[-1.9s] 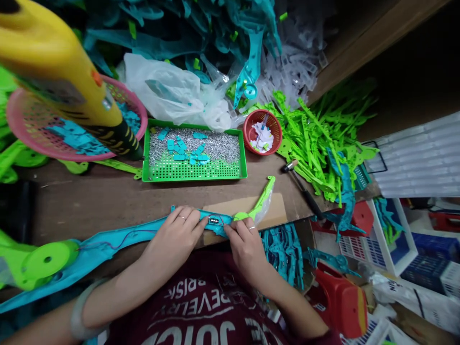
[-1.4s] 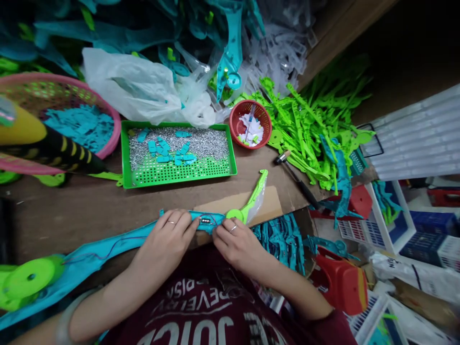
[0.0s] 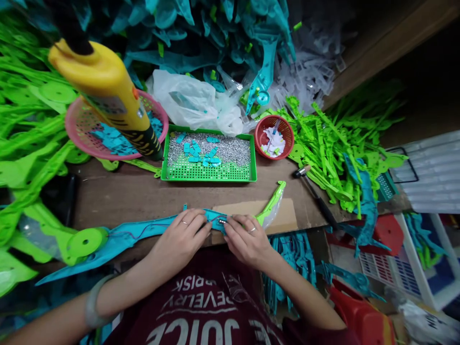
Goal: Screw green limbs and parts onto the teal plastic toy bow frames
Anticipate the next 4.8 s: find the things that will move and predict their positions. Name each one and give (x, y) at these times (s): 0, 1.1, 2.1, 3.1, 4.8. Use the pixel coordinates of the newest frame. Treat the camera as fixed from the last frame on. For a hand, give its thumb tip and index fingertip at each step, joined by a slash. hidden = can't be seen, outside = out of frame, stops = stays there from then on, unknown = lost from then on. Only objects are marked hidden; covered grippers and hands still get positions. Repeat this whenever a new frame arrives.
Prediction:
right hand: (227, 236)/(223, 226) (229, 226)/(230, 225) (235, 232)/(229, 230) (230, 234)/(228, 234) unknown

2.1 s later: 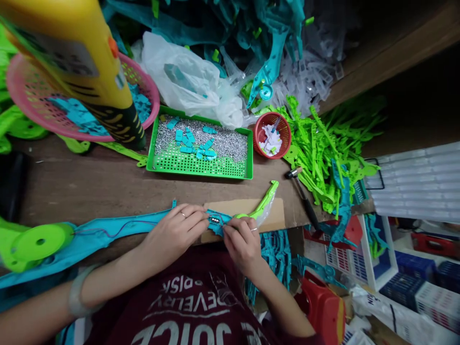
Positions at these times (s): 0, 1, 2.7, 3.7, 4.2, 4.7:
teal bow frame with green limbs: (171, 218) (167, 221) hidden hidden (205, 206) (205, 206)

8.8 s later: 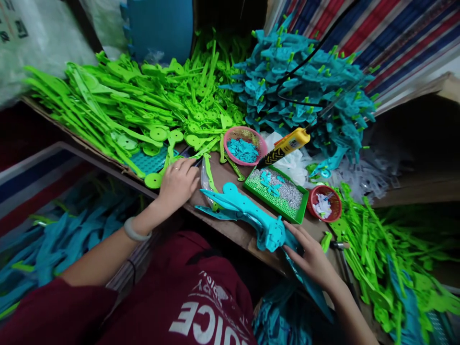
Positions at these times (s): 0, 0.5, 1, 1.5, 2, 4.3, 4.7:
teal bow frame with green limbs: (262, 240) (262, 240) (262, 240) (250, 244) (250, 245) (257, 237) (256, 238)
teal bow cover shell: (274, 234) (276, 235) (270, 237) (262, 236) (252, 238) (259, 236) (260, 235)
yellow electric screwdriver: (286, 147) (286, 147) (286, 147) (286, 147) (286, 147) hidden (296, 166)
left hand: (197, 180)/(201, 173) (197, 174)/(197, 169) (199, 214)/(200, 212) (187, 217)/(183, 204) (184, 232)/(183, 213) (257, 254)/(272, 245) (259, 254)/(270, 244)
right hand: (287, 244)/(284, 220) (289, 247)/(286, 224) (283, 245)/(277, 222) (274, 243)/(268, 221) (267, 253)/(269, 240) unknown

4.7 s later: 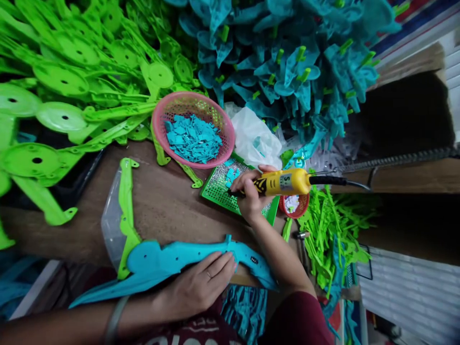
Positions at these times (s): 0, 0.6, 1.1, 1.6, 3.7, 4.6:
teal bow frame with green limbs: (219, 259) (218, 263) (215, 262) (218, 258) (222, 272) (234, 273)
teal bow cover shell: (224, 253) (224, 256) (221, 255) (224, 251) (228, 268) (238, 270)
yellow electric screwdriver: (279, 182) (285, 188) hidden hidden hidden (382, 238)
left hand: (222, 283)/(236, 265) (219, 282)/(233, 269) (217, 288)/(225, 278) (220, 286)/(231, 273) (225, 283)/(231, 265) (266, 214)/(255, 211)
right hand: (245, 178)/(258, 168) (254, 186)/(267, 178) unknown

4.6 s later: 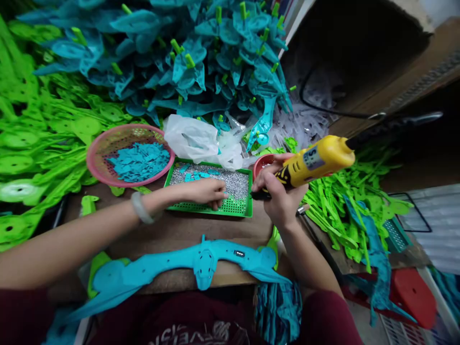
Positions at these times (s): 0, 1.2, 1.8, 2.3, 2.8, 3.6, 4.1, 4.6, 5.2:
yellow electric screwdriver: (308, 165) (255, 171) (237, 174) (222, 173) (218, 174) (271, 181) (271, 198) (270, 218) (233, 170)
left hand: (234, 197)/(222, 199) (206, 215)/(218, 208) (206, 264)/(222, 262) (227, 261)/(233, 260) (226, 263)/(237, 263) (232, 278)/(240, 256) (235, 286)/(238, 269) (239, 280)/(247, 262) (257, 277)/(262, 263)
right hand: (264, 172)/(276, 159) (227, 184)/(240, 170) (214, 188)/(225, 175) (202, 190)/(216, 173) (203, 190)/(215, 174) (230, 199)/(241, 182) unknown

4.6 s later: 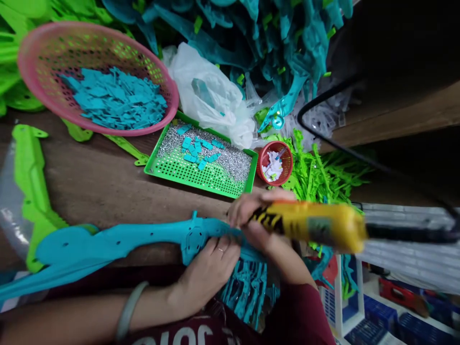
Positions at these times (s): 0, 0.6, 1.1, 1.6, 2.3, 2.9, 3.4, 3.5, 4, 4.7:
teal bow frame with green limbs: (190, 241) (189, 241) (189, 242) (190, 244) (189, 242) (187, 244) (189, 245) (188, 242) (187, 246) (193, 252)
teal bow cover shell: (193, 237) (193, 238) (193, 239) (194, 240) (192, 238) (190, 241) (192, 242) (192, 238) (190, 242) (198, 246)
yellow electric screwdriver: (309, 222) (262, 153) (289, 244) (296, 212) (269, 156) (313, 272) (318, 229) (309, 179) (277, 163) (344, 202)
left hand: (228, 258)/(237, 243) (245, 257)/(252, 245) (236, 266)/(243, 258) (243, 265)/(250, 251) (243, 263)/(252, 247) (235, 269)/(239, 261) (241, 262)/(246, 254) (245, 261)/(251, 251) (244, 263)/(251, 252) (239, 262)/(245, 249)
right hand: (241, 219)/(255, 193) (221, 157)/(235, 146) (241, 242)/(256, 217) (241, 196)/(256, 175) (229, 158)/(242, 148) (259, 258)/(276, 237) (257, 233)/(262, 205) (258, 192)/(268, 171) (242, 167)/(250, 156) (286, 202)/(284, 174)

